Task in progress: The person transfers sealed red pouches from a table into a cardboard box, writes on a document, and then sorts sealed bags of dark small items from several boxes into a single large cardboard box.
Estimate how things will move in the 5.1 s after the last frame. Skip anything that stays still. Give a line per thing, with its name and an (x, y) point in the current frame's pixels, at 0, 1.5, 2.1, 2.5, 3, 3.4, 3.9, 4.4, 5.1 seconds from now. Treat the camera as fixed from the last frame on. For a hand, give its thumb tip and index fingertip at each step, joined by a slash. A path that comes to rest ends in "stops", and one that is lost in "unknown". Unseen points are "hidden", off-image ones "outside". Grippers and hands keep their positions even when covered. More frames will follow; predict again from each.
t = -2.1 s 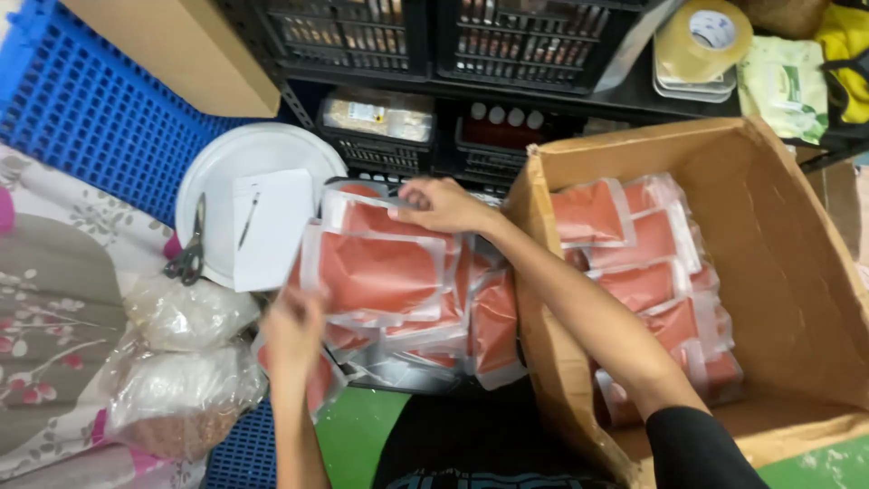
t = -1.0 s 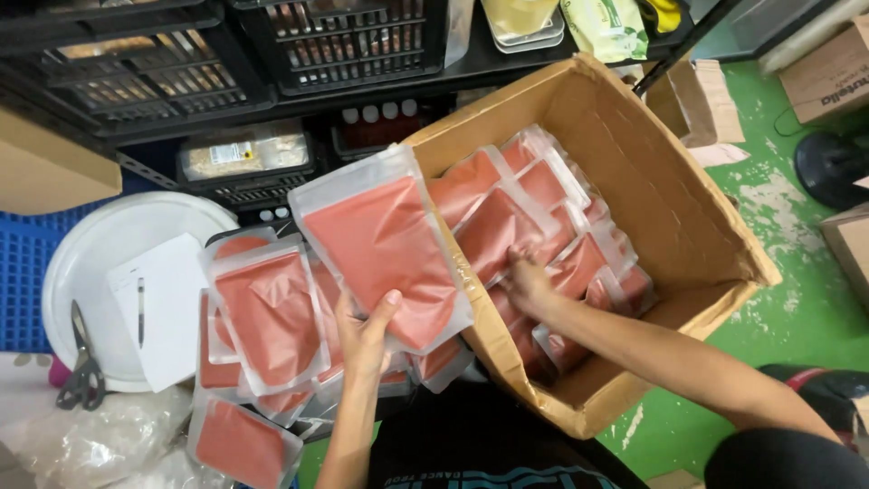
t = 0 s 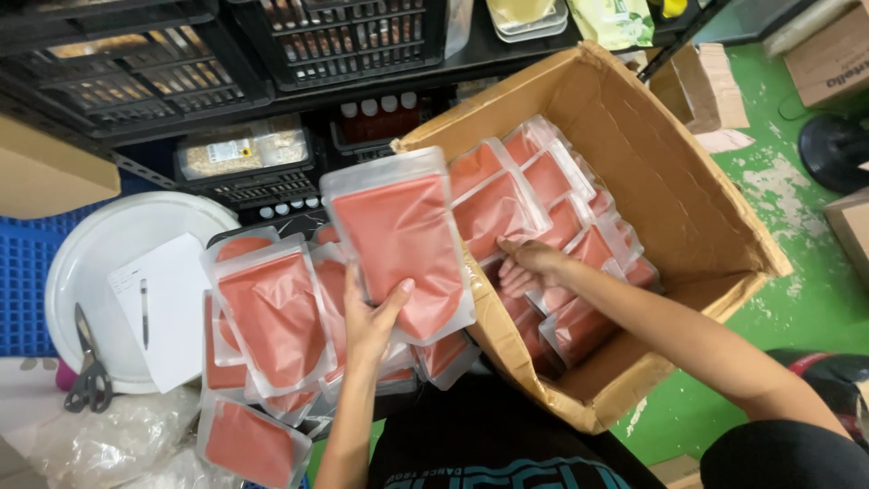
sealed red pouch: (401, 251) (504, 254) stops
sealed red pouch: (276, 319) (276, 319) (270, 332) (505, 214) (542, 299) (527, 285) stops
sealed red pouch: (251, 443) (251, 443) (245, 450) (34, 450) (435, 238) (561, 319) (551, 341) (553, 340) (560, 327)
sealed red pouch: hidden (332, 303) (332, 303) (332, 303) (332, 303) (332, 303) (332, 303) (332, 303) (329, 322)
left hand: (415, 283)/(374, 250) (229, 319)/(225, 310) (243, 447)/(239, 458) (51, 472)/(19, 484) (448, 288)/(396, 204) (560, 338)/(549, 277) (499, 345)/(503, 342) (502, 328)/(502, 324) (297, 319)/(275, 317)
right hand: (496, 235)/(499, 274) (367, 196)/(353, 195) (268, 316)/(270, 298) (547, 202)/(529, 186) (565, 287)/(591, 280) (645, 237)/(643, 233) (569, 315)/(557, 290) (561, 318)/(553, 293) (332, 257)/(321, 235)

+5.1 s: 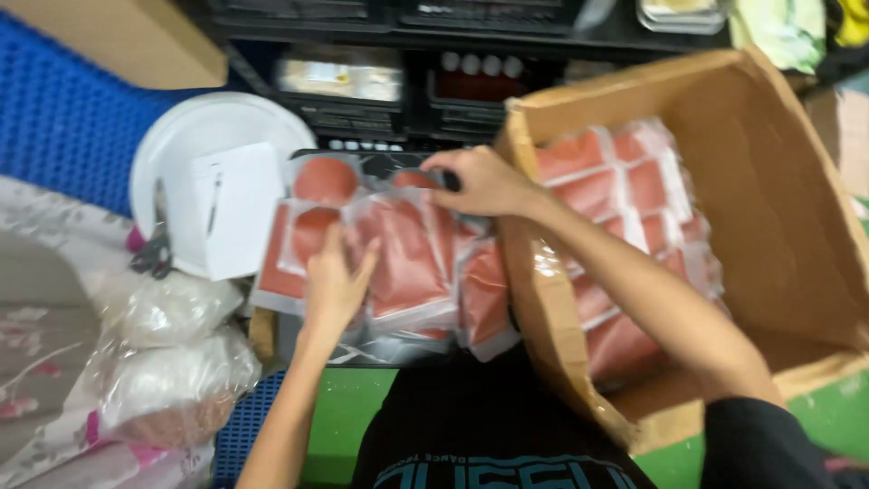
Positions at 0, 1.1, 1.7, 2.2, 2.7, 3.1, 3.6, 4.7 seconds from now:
sealed red pouch: (405, 258) (694, 140) (636, 150) (629, 146) (644, 152) stops
sealed red pouch: hidden hidden (423, 243) (423, 243) (423, 243) (423, 247) (771, 210) (706, 326)
sealed red pouch: hidden (340, 240) (340, 240) (340, 240) (342, 249) (379, 239) (391, 219) (637, 238)
left hand: (379, 245)/(354, 238) (615, 133)/(603, 116) (573, 126)/(566, 120) (558, 121)/(553, 130) (407, 206)/(397, 178) (360, 250)/(349, 236) (378, 204)/(352, 211) (672, 319)/(684, 293)
right hand: (430, 196)/(422, 171) (774, 102)/(805, 90) (700, 180)/(705, 177) (687, 180)/(690, 188) (448, 171)/(434, 169) (427, 204)/(448, 192) (856, 203)/(833, 190) (718, 296)/(739, 302)

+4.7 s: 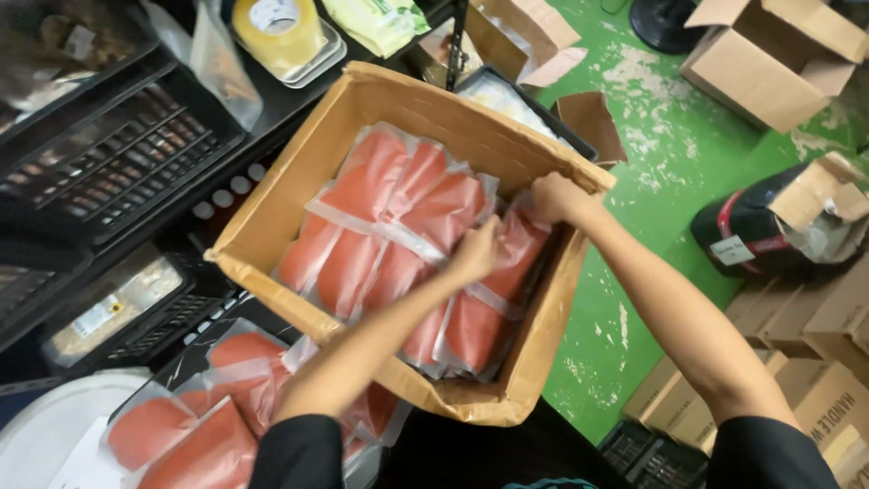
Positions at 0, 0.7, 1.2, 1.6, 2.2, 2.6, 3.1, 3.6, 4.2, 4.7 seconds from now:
sealed red pouch: (445, 213) (452, 214) (473, 177) (468, 197) (447, 198) (449, 208) stops
sealed red pouch: (206, 455) (206, 455) (206, 455) (206, 455) (206, 455) (206, 455) (206, 455) (209, 462) outside (483, 230)
left hand: (506, 256)/(496, 232) (441, 174)/(444, 172) (444, 150)/(438, 148) (482, 194)/(462, 149) (442, 211)/(419, 177) (428, 223)/(414, 193) (271, 254)/(269, 260) outside outside (486, 177)/(492, 146)
right hand: (515, 215)/(533, 203) (479, 181)/(489, 185) (522, 140)/(519, 142) (513, 117)/(504, 125) (490, 169)/(503, 144) (466, 232)/(459, 203) (462, 214)/(474, 218) (234, 426)/(255, 400) (207, 430)/(202, 425) (538, 256)/(540, 250)

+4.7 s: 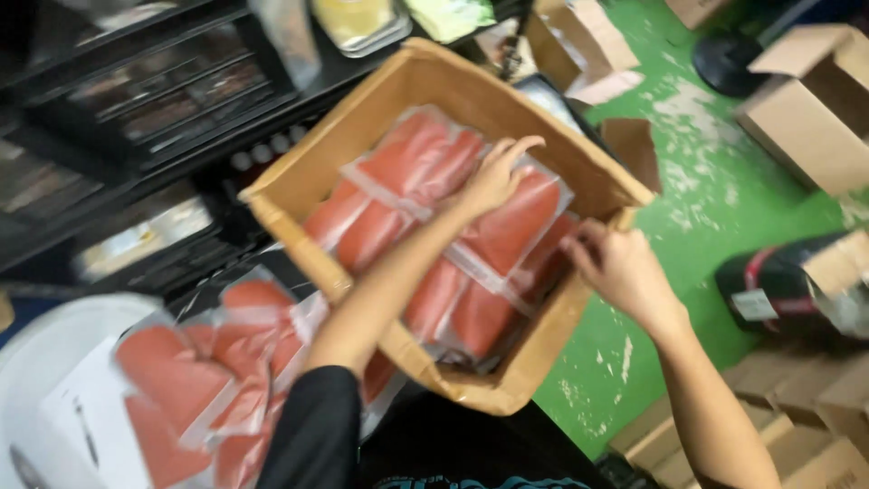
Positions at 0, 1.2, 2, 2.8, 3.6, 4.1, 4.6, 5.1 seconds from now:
sealed red pouch: (170, 374) (196, 362) (90, 320) (370, 113) (360, 182) (355, 207) (351, 206) (345, 206)
sealed red pouch: hidden hidden (206, 404) (206, 404) (266, 362) (233, 355) (168, 287) (406, 221)
left hand: (529, 169)/(542, 138) (169, 365)/(131, 384) (23, 352)/(47, 352) (126, 269)/(123, 284) (247, 321)/(247, 325) (185, 318)/(192, 317) (141, 227)/(157, 222) (327, 334)/(321, 321)
right hand: (569, 248)/(571, 245) (228, 334)/(241, 326) (68, 318)/(116, 298) (379, 183)/(395, 181) (377, 133)/(384, 141) (374, 166)/(370, 144) (273, 212)/(261, 200) (465, 203)/(463, 197)

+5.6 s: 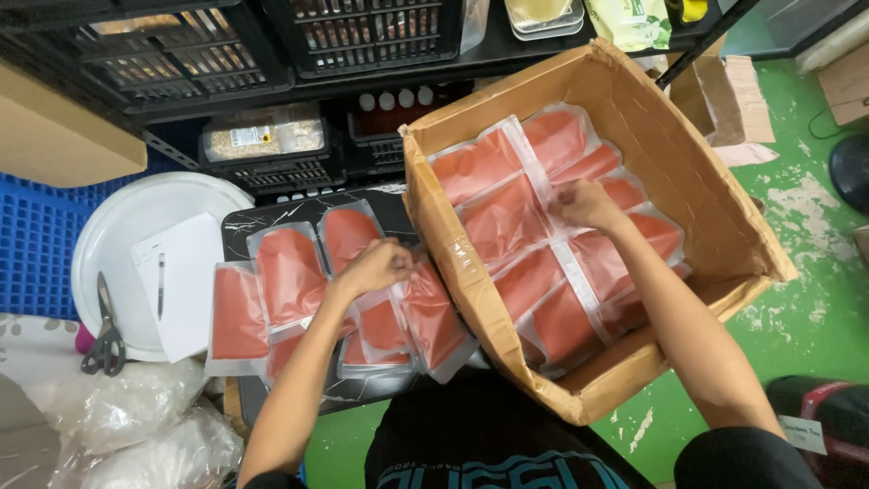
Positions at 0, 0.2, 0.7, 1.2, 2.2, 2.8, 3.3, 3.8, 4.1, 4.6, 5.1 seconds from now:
sealed red pouch: (432, 315) (415, 314) (461, 246) (518, 258) (517, 221) (547, 259) (577, 281) (529, 251) stops
sealed red pouch: (380, 323) (378, 330) (355, 202) (397, 250) (387, 354) (425, 366) (413, 393) (480, 342) (615, 257) (557, 301) (542, 307)
left hand: (415, 278)/(411, 273) (389, 292)/(385, 296) (396, 258)/(378, 245) (382, 221)/(380, 223) (457, 275)/(445, 272) (493, 267)/(479, 288) (478, 296)/(478, 284) (463, 242)/(449, 248) (630, 204)/(616, 193) (535, 249)/(531, 241) (471, 209)/(473, 201)
right hand: (549, 210)/(551, 206) (540, 180)/(533, 166) (456, 277)/(439, 187) (499, 245)/(489, 219) (571, 239)/(550, 227) (627, 254)/(609, 251) (573, 228)/(560, 233) (524, 212)/(506, 200) (609, 268)/(573, 205) (547, 306)/(515, 272) (541, 307)/(500, 279)

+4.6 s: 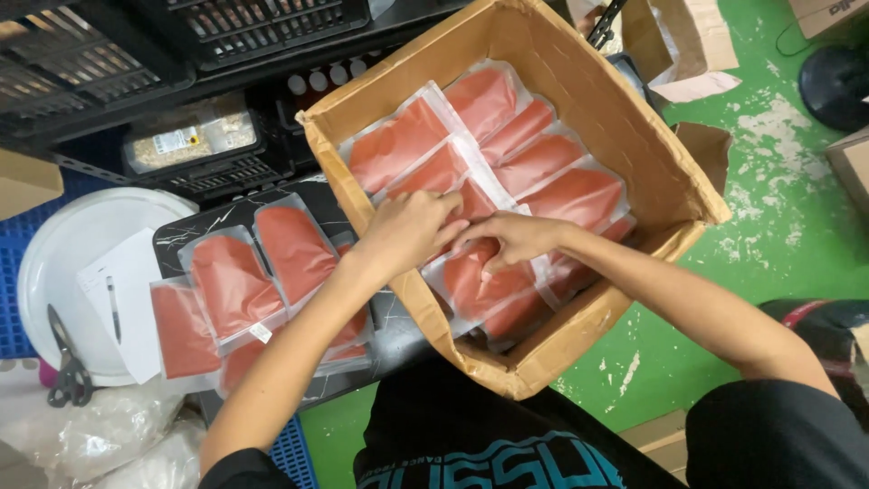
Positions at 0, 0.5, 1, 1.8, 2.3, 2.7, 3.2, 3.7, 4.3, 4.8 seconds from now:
sealed red pouch: (295, 249) (295, 249) (264, 234) (604, 221) (524, 296) (523, 289) (503, 302) stops
sealed red pouch: (348, 323) (348, 323) (348, 323) (348, 323) (348, 323) (348, 323) (348, 323) (322, 300) (131, 402) (417, 147)
left hand: (458, 227)/(455, 218) (381, 195)/(383, 186) (277, 253)/(275, 248) (567, 266)/(591, 181) (483, 337)/(516, 289) (498, 355)/(512, 338) (488, 275)/(513, 251) (376, 324)/(329, 290) (145, 374)/(198, 360) (165, 188)/(147, 144)
right hand: (484, 282)/(449, 251) (482, 283)/(435, 261) (504, 210)/(487, 183) (623, 213)/(625, 210) (629, 218)/(631, 202) (603, 203)/(601, 192) (538, 177)/(529, 164) (383, 239)/(368, 227) (331, 355)/(235, 273) (467, 145)/(451, 120)

